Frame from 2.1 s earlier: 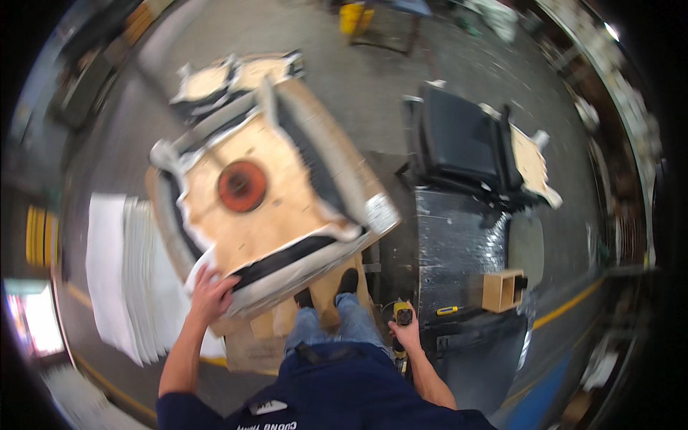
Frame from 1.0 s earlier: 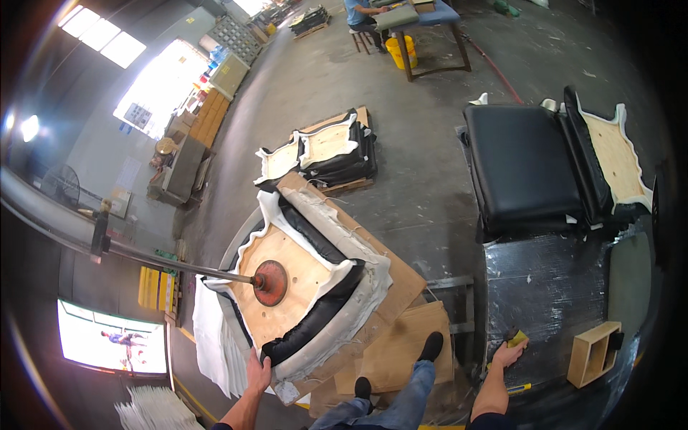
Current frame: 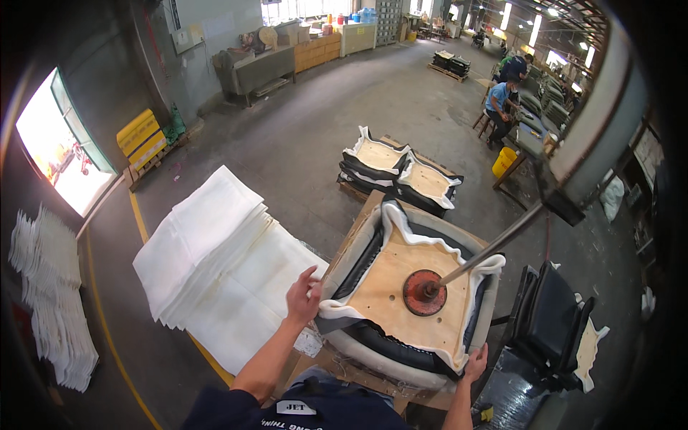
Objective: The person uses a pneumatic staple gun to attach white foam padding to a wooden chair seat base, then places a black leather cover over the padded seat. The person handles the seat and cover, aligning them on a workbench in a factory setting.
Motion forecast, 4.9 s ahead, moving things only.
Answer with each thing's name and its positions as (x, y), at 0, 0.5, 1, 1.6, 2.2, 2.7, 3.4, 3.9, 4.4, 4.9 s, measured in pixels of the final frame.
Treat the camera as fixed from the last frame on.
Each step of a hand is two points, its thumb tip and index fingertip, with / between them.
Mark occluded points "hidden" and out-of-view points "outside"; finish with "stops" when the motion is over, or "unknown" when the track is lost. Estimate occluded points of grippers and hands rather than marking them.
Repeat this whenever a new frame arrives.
black padded chair seat with wooden base: (412, 292) (412, 294) (412, 291) (411, 290) (414, 293) (414, 293) (463, 308) (314, 321) (349, 330) (417, 339)
gray seat mold on a board: (406, 303) (407, 305) (407, 301) (407, 301) (407, 303) (407, 304) (342, 311) (406, 242) stops
left hand: (323, 288)/(317, 271) (352, 300)/(355, 279) (351, 302)/(355, 282) (343, 297)/(347, 285) (300, 310)/(305, 299) (291, 327)/(301, 319) (344, 325)/(367, 326) (228, 342)/(245, 323) (240, 279)/(248, 277) (391, 261)/(382, 252)
right hand: (477, 349)/(486, 342) (473, 356)/(483, 350) (474, 357)/(483, 350) (476, 351)/(483, 343) (366, 329)/(377, 296) (332, 311)/(331, 305) (623, 355)/(633, 305) (514, 283)/(482, 265) (453, 356)/(436, 354) (475, 385)/(474, 381)

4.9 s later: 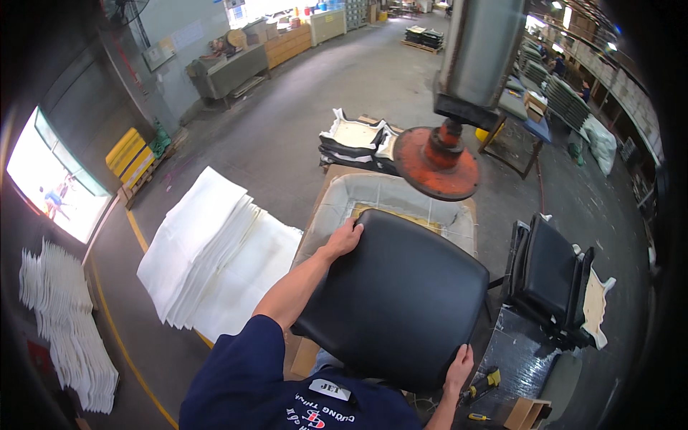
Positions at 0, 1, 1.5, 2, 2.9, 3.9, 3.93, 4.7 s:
black padded chair seat with wooden base: (396, 299) (397, 293) (400, 292) (400, 293) (401, 294) (395, 284) (393, 285) (400, 289)
left hand: (360, 224)/(353, 218) (330, 262)/(328, 267) (366, 223)/(354, 228) (359, 221)/(352, 230) (406, 291)/(402, 260) (348, 306)/(338, 284) stops
right hand: (466, 345)/(465, 342) (477, 314)/(478, 316) (478, 297)/(485, 297) (477, 300)/(482, 301) (482, 302)/(482, 300) (350, 240)/(354, 223) (356, 233)/(361, 217) (488, 270)/(499, 272)

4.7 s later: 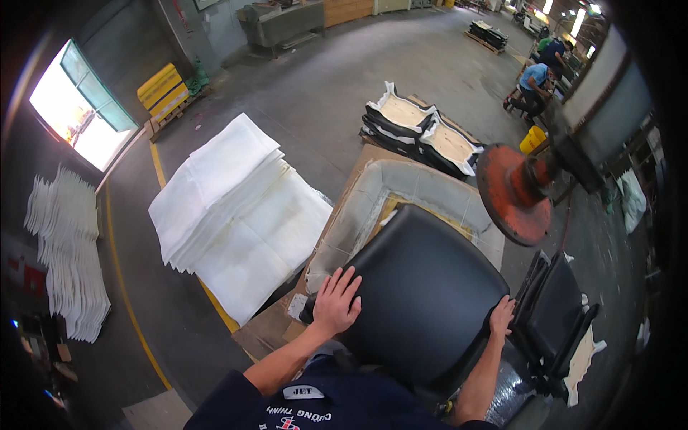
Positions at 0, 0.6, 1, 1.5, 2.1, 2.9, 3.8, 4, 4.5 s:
black padded chair seat with wooden base: (417, 292) (417, 294) (432, 297) (424, 303) (417, 306) (400, 296) (418, 306) stops
left hand: (359, 298)/(359, 277) (382, 241)/(366, 242) (398, 238)/(383, 238) (352, 273)/(348, 252) (342, 266)/(342, 248) (385, 423)/(407, 413) (338, 282)/(332, 262) (340, 283)/(334, 264) (330, 274)/(326, 257)
right hand: (504, 295)/(514, 299) (505, 280)/(509, 282) (521, 287)/(524, 283) (478, 349)/(485, 344) (470, 357)/(471, 349) (445, 379)/(432, 371) (441, 369)/(464, 365) (448, 371)/(468, 367) (446, 370)/(463, 362)

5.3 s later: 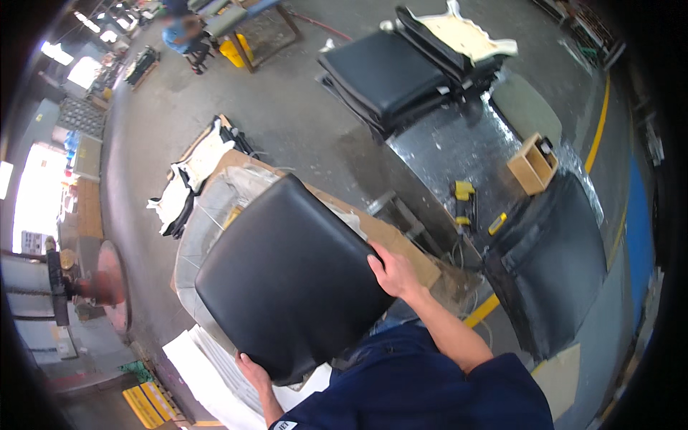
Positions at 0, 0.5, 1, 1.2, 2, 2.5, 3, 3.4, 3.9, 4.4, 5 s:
black padded chair seat with wooden base: (292, 277) (293, 275) (307, 201) (197, 114) (390, 142) (379, 47) (395, 60) stops
left hand: (241, 354)/(235, 347) (226, 325)/(236, 318) (212, 272)/(231, 263) (277, 236)/(302, 232) (331, 195)/(349, 194) (317, 100)/(333, 96) (338, 256)/(332, 247) (335, 258)/(321, 238) (326, 265)/(308, 249) (314, 273)/(297, 265) (325, 266)/(309, 265)
right hand: (371, 258)/(371, 243) (364, 237)/(364, 229) (386, 113)/(362, 69) (134, 24)/outside (465, 223)/(467, 219) (438, 111)/(437, 110) (413, 101)/(418, 107) (458, 219)/(457, 218) (534, 171)/(540, 177) (541, 154)/(549, 165) (537, 149)/(554, 163)

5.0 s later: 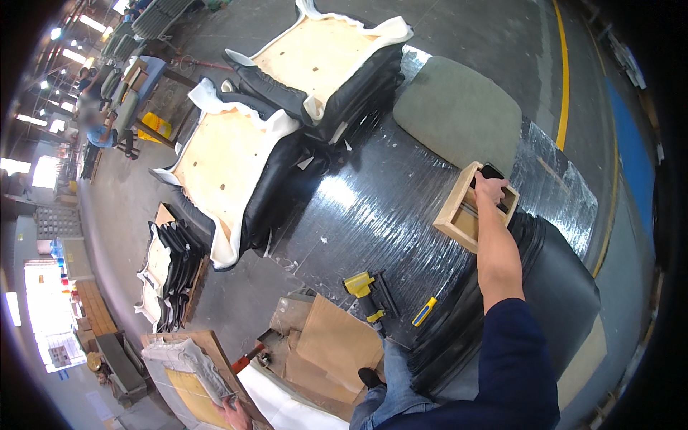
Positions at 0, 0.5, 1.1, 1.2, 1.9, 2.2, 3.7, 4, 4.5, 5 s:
gray seat mold on a board: (191, 389) (191, 389) (191, 389) (191, 389) (191, 389) (191, 389) (200, 394) (202, 405) (204, 407) (202, 401)
black leather cover sheet: (550, 301) (550, 301) (550, 301) (550, 301) (550, 301) (550, 301) (550, 301) (550, 301) (531, 313) (534, 322)
left hand: (237, 401)/(228, 399) (234, 399)/(230, 397) (234, 390)/(232, 387) (237, 388)/(233, 385) (238, 392)/(234, 389) (237, 390)/(233, 386) (244, 391)/(236, 384) (251, 400)/(242, 391) (257, 402)/(248, 394) (254, 404)/(247, 395)
right hand: (477, 173)/(509, 183) (474, 182)/(506, 188) (430, 381)/(437, 359) (439, 382)/(452, 360) (441, 376)/(454, 356) (442, 375)/(455, 355) (427, 390)/(445, 369) (437, 384)/(449, 364) (470, 385)/(476, 376) (490, 381)/(495, 374)

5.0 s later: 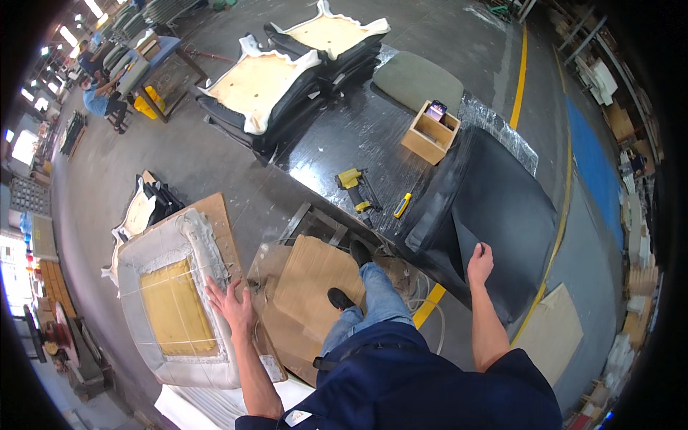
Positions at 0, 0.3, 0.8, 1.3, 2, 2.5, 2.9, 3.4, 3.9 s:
black leather cover sheet: (500, 220) (511, 215) (628, 279) (460, 190) (312, 302) (286, 325) (209, 340) (193, 320) (202, 313)
left hand: (246, 292)/(238, 283) (244, 287)/(235, 278) (524, 227)/(517, 147) (323, 297)/(322, 303) (273, 369)/(266, 363) (265, 388)/(248, 387) (177, 398)/(155, 391) (195, 398)/(197, 398) (236, 398)/(245, 389)
right hand: (479, 246)/(481, 244) (524, 223)/(523, 221) unknown

